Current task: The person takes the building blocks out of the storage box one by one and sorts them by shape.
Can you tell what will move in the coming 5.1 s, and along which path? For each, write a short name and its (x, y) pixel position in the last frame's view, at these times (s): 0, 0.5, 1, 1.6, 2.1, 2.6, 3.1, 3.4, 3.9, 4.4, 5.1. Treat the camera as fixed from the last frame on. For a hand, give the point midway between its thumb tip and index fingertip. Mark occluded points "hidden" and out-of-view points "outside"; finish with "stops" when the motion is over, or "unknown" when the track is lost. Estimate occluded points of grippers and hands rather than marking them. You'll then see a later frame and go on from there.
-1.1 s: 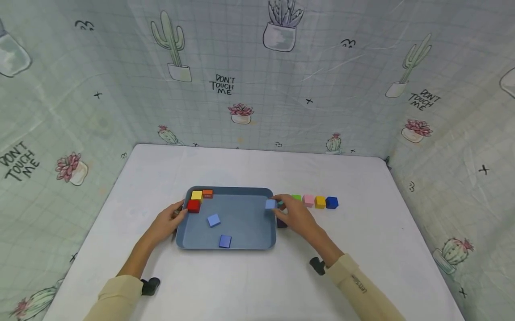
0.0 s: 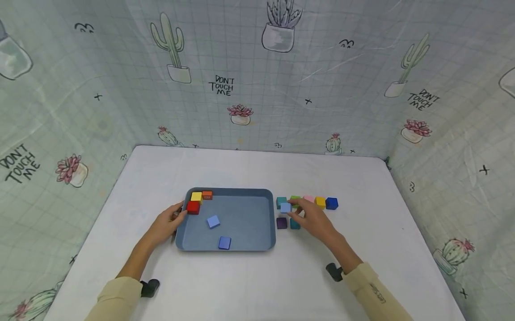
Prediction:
light blue flat square block: (286, 208) (291, 208) (298, 208) (302, 208) (312, 211) (309, 219) stops
right hand: (287, 209) (292, 211) (299, 208) (305, 209) (314, 213) (311, 221) (311, 223) (312, 224) (309, 221) (301, 214) (285, 216)

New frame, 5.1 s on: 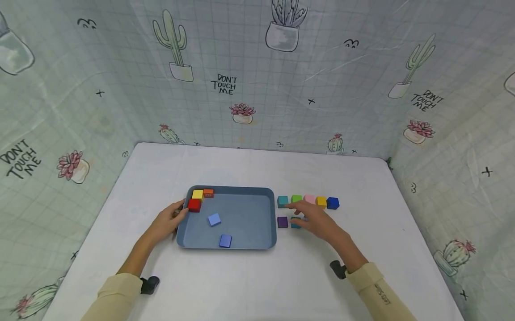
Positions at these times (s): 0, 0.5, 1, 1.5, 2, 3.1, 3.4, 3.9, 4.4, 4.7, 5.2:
right hand: (286, 216) (277, 217) (270, 221) (263, 224) (254, 225) (234, 234) (230, 237) (223, 242) stops

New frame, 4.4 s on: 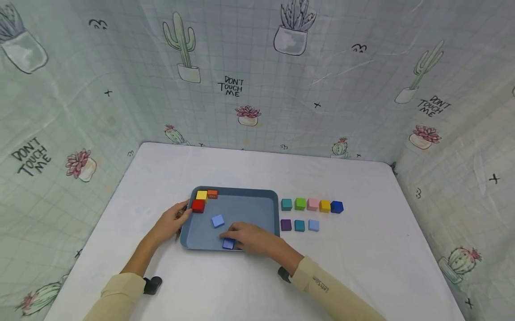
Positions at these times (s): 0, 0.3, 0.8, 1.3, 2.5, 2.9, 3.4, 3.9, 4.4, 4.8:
dark blue flat square block: (229, 243) (228, 243) (229, 243) (234, 243) (245, 234) (251, 233) (255, 228) (261, 225) (269, 222) (276, 221)
right hand: (226, 243) (226, 244) (227, 243) (233, 244) (245, 236) (252, 235) (255, 230) (261, 227) (269, 224) (277, 223)

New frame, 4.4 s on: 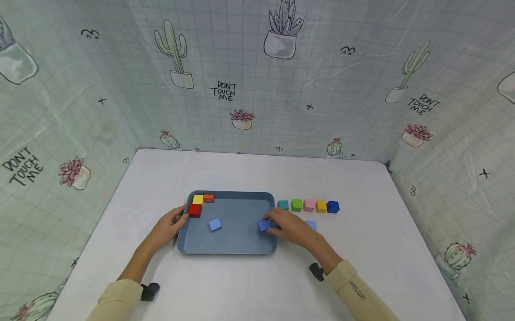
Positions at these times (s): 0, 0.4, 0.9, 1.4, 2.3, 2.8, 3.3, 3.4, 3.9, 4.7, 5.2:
dark blue flat square block: (264, 225) (272, 224) (284, 224) (299, 222) (322, 222) (325, 226) stops
right hand: (264, 227) (272, 226) (285, 225) (300, 223) (323, 224) (325, 227) (324, 229) (324, 229) (322, 223) (302, 216) (288, 214)

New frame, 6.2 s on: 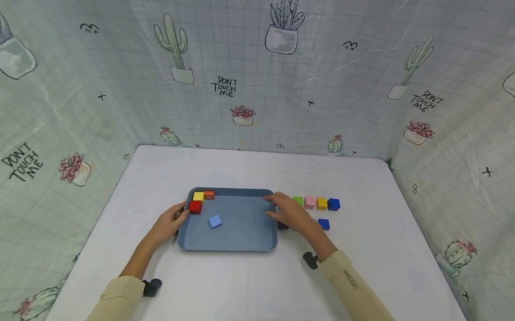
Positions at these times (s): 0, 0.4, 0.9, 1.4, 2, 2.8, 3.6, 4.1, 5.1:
right hand: (264, 209) (255, 209) (247, 209) (239, 209) (230, 211) (218, 214) (213, 221) (213, 225) (216, 218)

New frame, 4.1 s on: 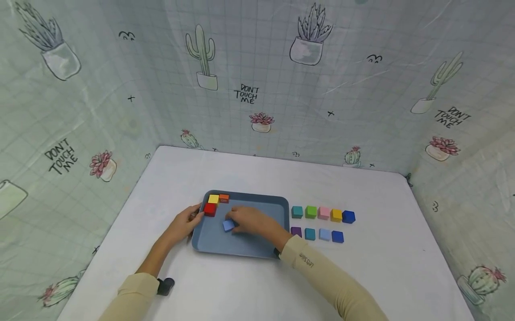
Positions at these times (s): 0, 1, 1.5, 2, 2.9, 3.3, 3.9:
light blue flat square block: (229, 226) (231, 220) (242, 217) (253, 216) (280, 219) (290, 217) (305, 222)
right hand: (227, 228) (231, 221) (241, 219) (252, 218) (281, 222) (290, 220) (305, 226)

